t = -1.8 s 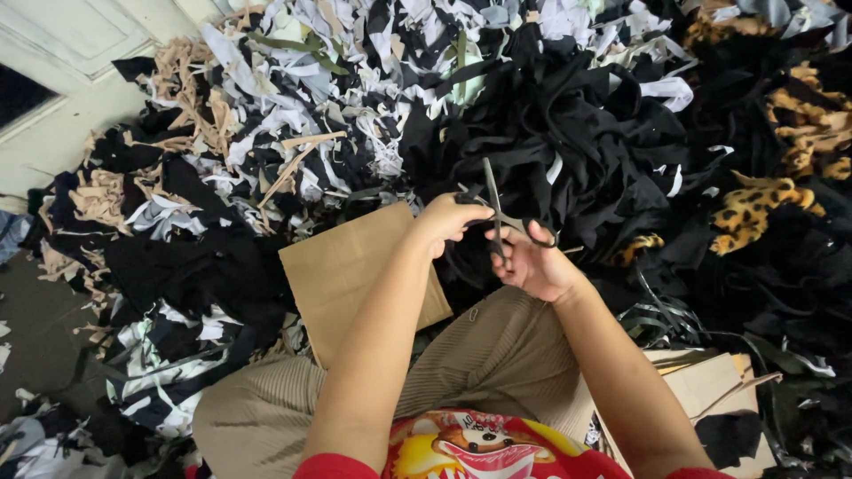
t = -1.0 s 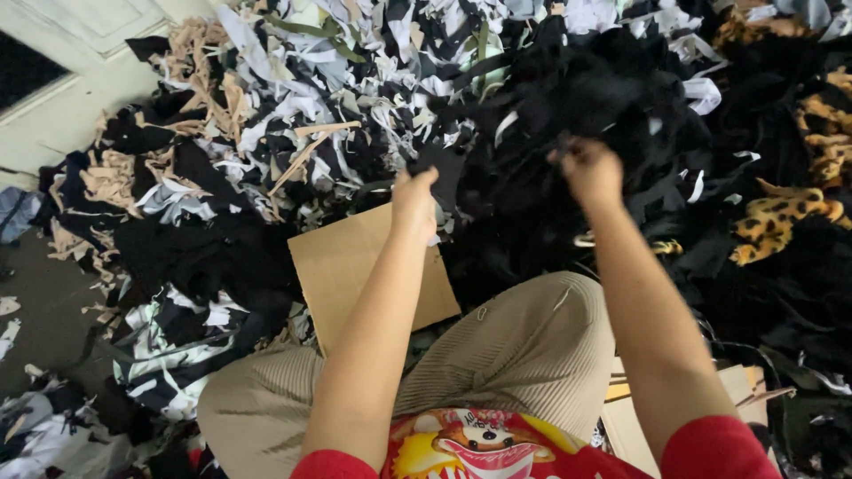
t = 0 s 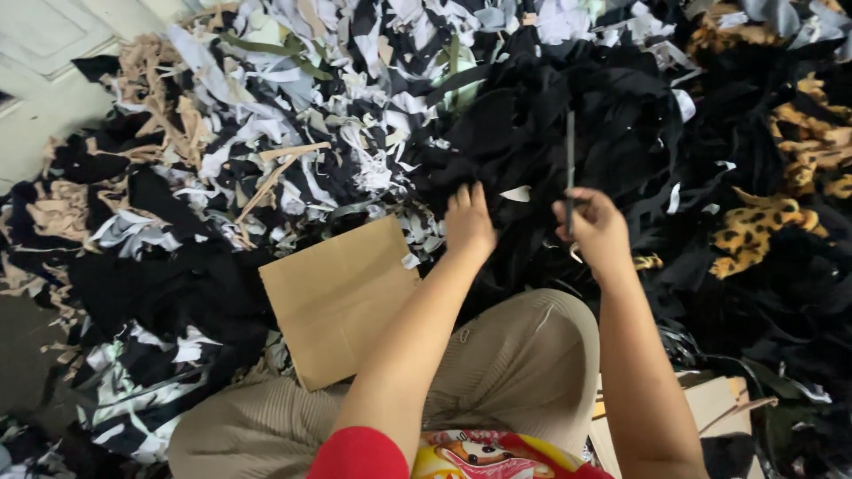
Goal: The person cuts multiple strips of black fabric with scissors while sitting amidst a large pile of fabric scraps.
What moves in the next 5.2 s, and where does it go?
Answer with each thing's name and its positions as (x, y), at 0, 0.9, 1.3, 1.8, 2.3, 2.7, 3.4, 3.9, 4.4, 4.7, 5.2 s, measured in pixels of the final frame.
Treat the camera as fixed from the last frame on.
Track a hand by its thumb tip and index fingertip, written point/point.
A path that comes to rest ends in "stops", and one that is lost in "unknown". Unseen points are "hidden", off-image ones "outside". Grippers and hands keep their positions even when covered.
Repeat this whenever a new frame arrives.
black-handled scissors: (570, 184) (548, 211) (526, 227) (530, 243) (542, 199) (536, 214) (528, 213) (521, 205) (570, 148) (552, 183) (552, 185)
black fabric strip: hidden (493, 179) (457, 186) (439, 195) (470, 182) (507, 202) (503, 210) (502, 215) (445, 147) hidden hidden
left hand: (482, 213)/(481, 185) (473, 191)/(461, 195) (438, 192)/(439, 177) (419, 197)/(430, 177) (462, 186)/(464, 169) (516, 183)/(508, 182) (511, 198)/(507, 200) (513, 204)/(509, 204) (461, 156)/(436, 129) (480, 212)/(460, 175) (424, 157)/(403, 119)
right hand: (554, 206)/(567, 195) (555, 227)/(535, 224) (556, 241)/(517, 245) (554, 256)/(516, 256) (546, 212)/(534, 207) (542, 234)/(534, 223) (551, 223)/(526, 222) (544, 208)/(529, 218) (548, 181)/(569, 167) (530, 211)/(557, 188) (534, 210)/(557, 189)

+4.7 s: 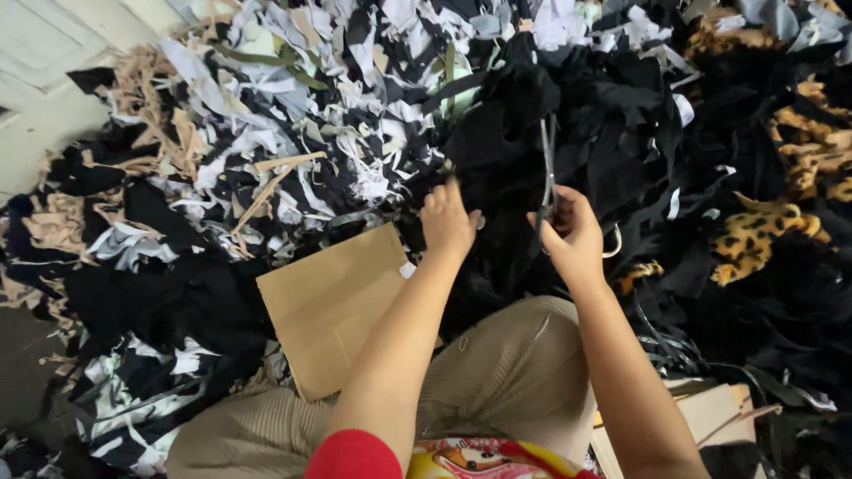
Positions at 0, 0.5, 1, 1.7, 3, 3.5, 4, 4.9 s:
black-handled scissors: (549, 186) (548, 189) (563, 188) (592, 146) (493, 217) (488, 213) (495, 210) (493, 200)
wide black fabric scrap: hidden (409, 153) (359, 123) stops
black fabric strip: hidden hidden (489, 191) (487, 137) (470, 208) (462, 220) (470, 228) (471, 192)
left hand: (476, 216)/(455, 179) (418, 163)/(396, 125) (512, 225)/(503, 210) (457, 179)/(441, 164) (481, 185)/(481, 185) (477, 201)/(469, 215) (487, 208)/(472, 222) (482, 223)/(469, 207)
right hand: (527, 216)/(554, 191) (530, 215)/(553, 192) (541, 221)/(567, 193) (603, 173)/(554, 166) (498, 246)/(481, 219) (516, 234)/(474, 225) (539, 220)/(479, 226) (481, 230)/(492, 205)

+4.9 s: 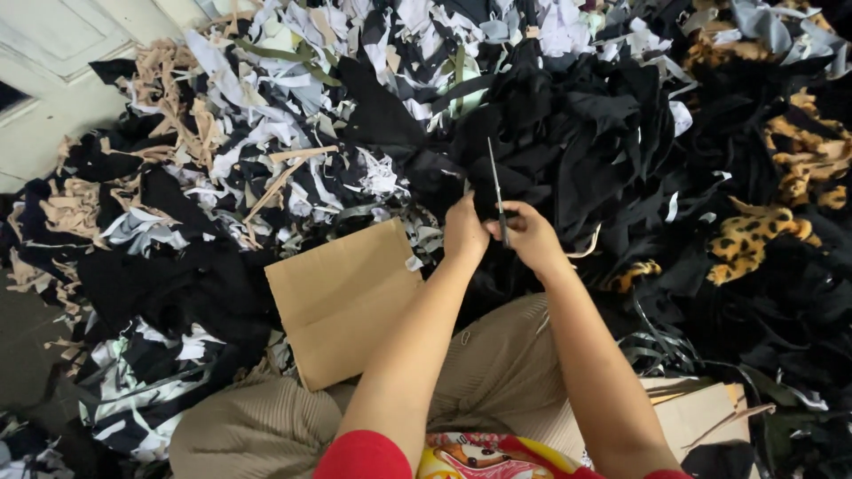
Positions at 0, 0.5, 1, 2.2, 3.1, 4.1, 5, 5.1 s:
black-handled scissors: (499, 200) (569, 162) (628, 137) (509, 232) (507, 235) (488, 246) (511, 209) (503, 213)
black fabric strip: (477, 193) (458, 137) hidden hidden hidden hidden hidden hidden
black fabric strip: hidden hidden (478, 188) (483, 197) (488, 240) (417, 180) (476, 188) (471, 195)
left hand: (487, 224)/(474, 208) (435, 138)/(431, 126) (460, 197)/(451, 192) (479, 204)/(476, 201) (502, 227)/(501, 224) (368, 140)/(380, 138) (483, 173)/(484, 174) (477, 169)/(479, 176)
right hand: (486, 229)/(498, 205) (517, 198)/(546, 180) (597, 168)/(614, 159) (514, 262)/(506, 242) (536, 263)/(500, 251) (523, 261)/(472, 257) (505, 233)/(501, 218) (501, 242)/(496, 225)

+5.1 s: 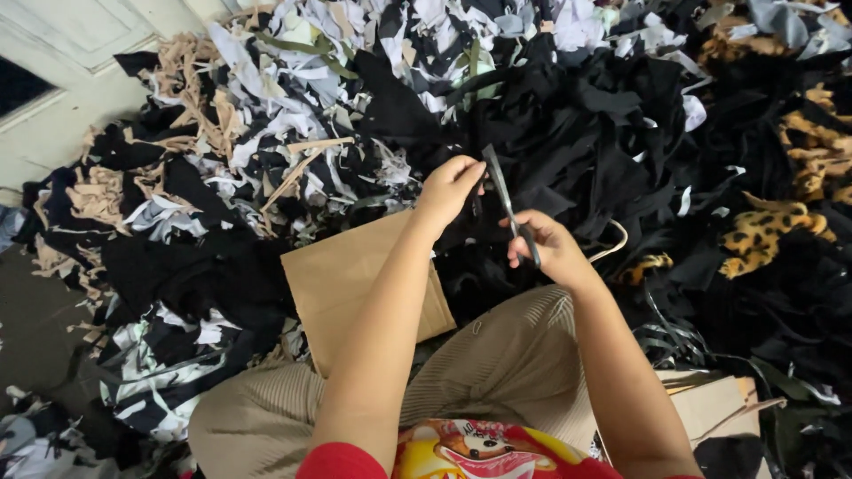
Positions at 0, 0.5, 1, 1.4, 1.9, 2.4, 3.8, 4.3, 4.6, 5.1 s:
black-handled scissors: (511, 213) (507, 222) (503, 212) (509, 199) (545, 200) (543, 226) (509, 235) (497, 228) (488, 224) (488, 228)
black fabric strip: (479, 194) (479, 218) (485, 219) (487, 212) (454, 135) hidden hidden hidden hidden hidden
black fabric piece: hidden hidden hidden hidden hidden (479, 174) (451, 190) (463, 220) (462, 236) (464, 247)
left hand: (486, 168)/(488, 176) (486, 187)/(489, 183) (494, 200)/(492, 206) (498, 192)/(495, 195) (458, 138)/(458, 133) (485, 178)/(466, 166) (453, 158)/(448, 161) (476, 205)/(466, 182) (480, 220)/(476, 172) (480, 232)/(482, 225)
right hand: (508, 242)/(504, 225) (516, 246)/(502, 232) (534, 233)/(493, 231) (539, 211)/(497, 214) (542, 213)/(534, 210) (533, 238)/(538, 237) (530, 264)/(501, 257) (525, 258)/(486, 239) (514, 250)/(478, 230) (523, 243)/(485, 245)

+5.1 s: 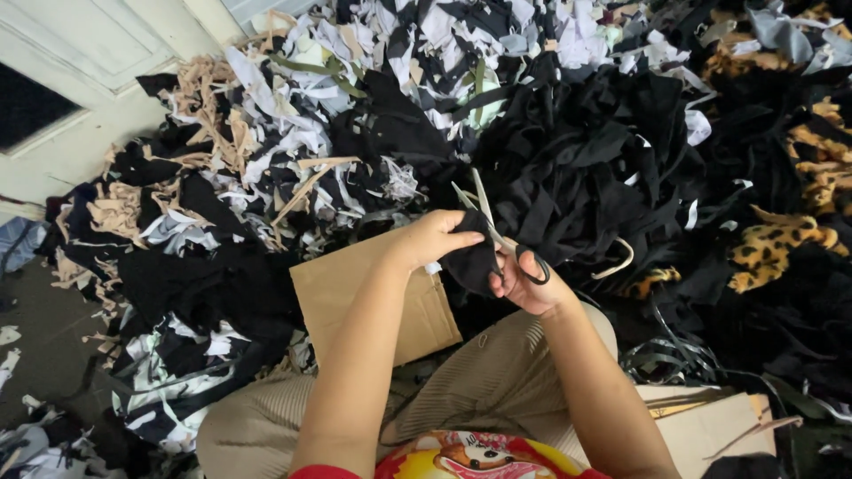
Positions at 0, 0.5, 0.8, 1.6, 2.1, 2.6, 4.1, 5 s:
black-handled scissors: (494, 234) (503, 220) (531, 225) (454, 226) (463, 237) (478, 237) (589, 184) (522, 218)
black fabric piece: (470, 253) (477, 256) (434, 206) (418, 219) (424, 222) (439, 225) (394, 138) (394, 138)
black fabric strip: hidden hidden hidden hidden hidden hidden (465, 183) (484, 211)
left hand: (485, 237)/(487, 231) (490, 241)/(499, 226) (411, 169)/(412, 187) (440, 217)/(419, 192) (449, 223)/(428, 199) (465, 226)/(447, 199) (442, 161)/(440, 161) (482, 192)/(485, 187)
right hand: (529, 249)/(491, 251) (549, 218)/(506, 247) (574, 246)/(511, 241) (461, 249)/(448, 237) (478, 265)/(460, 253) (500, 250)/(474, 248) (576, 195)/(580, 195) (531, 243)/(507, 222)

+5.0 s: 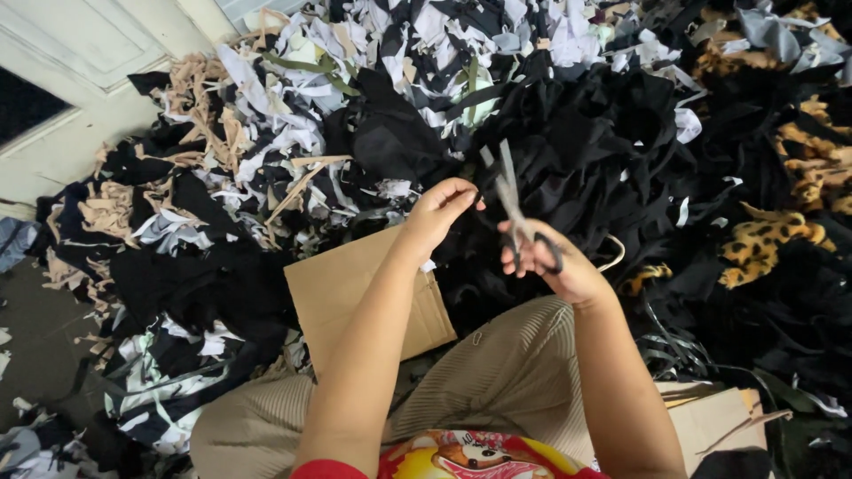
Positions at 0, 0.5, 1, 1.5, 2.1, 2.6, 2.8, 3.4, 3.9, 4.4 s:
black-handled scissors: (518, 220) (506, 229) (504, 229) (531, 218) (561, 199) (507, 242) (500, 226) (505, 241) (492, 246) (494, 238)
black fabric strip: (479, 213) (484, 216) (486, 232) (452, 192) hidden hidden hidden hidden hidden hidden
black fabric strip: hidden hidden hidden hidden (467, 199) (454, 212) (448, 212) (467, 214) (466, 217) (467, 223)
left hand: (478, 194)/(481, 189) (487, 200)/(490, 175) (497, 216)/(502, 219) (426, 175)/(406, 146) (445, 198)/(433, 190) (463, 207)/(440, 186) (453, 212)/(430, 189) (481, 200)/(466, 192) (464, 207)/(448, 192) (484, 213)/(476, 209)
right hand: (527, 244)/(503, 224) (513, 264)/(497, 233) (554, 245)/(490, 249) (570, 236)/(507, 232) (553, 199)/(548, 210) (527, 248)/(493, 255) (518, 234)/(491, 237) (509, 251)/(496, 253) (497, 248)/(480, 253) (504, 248)/(483, 248)

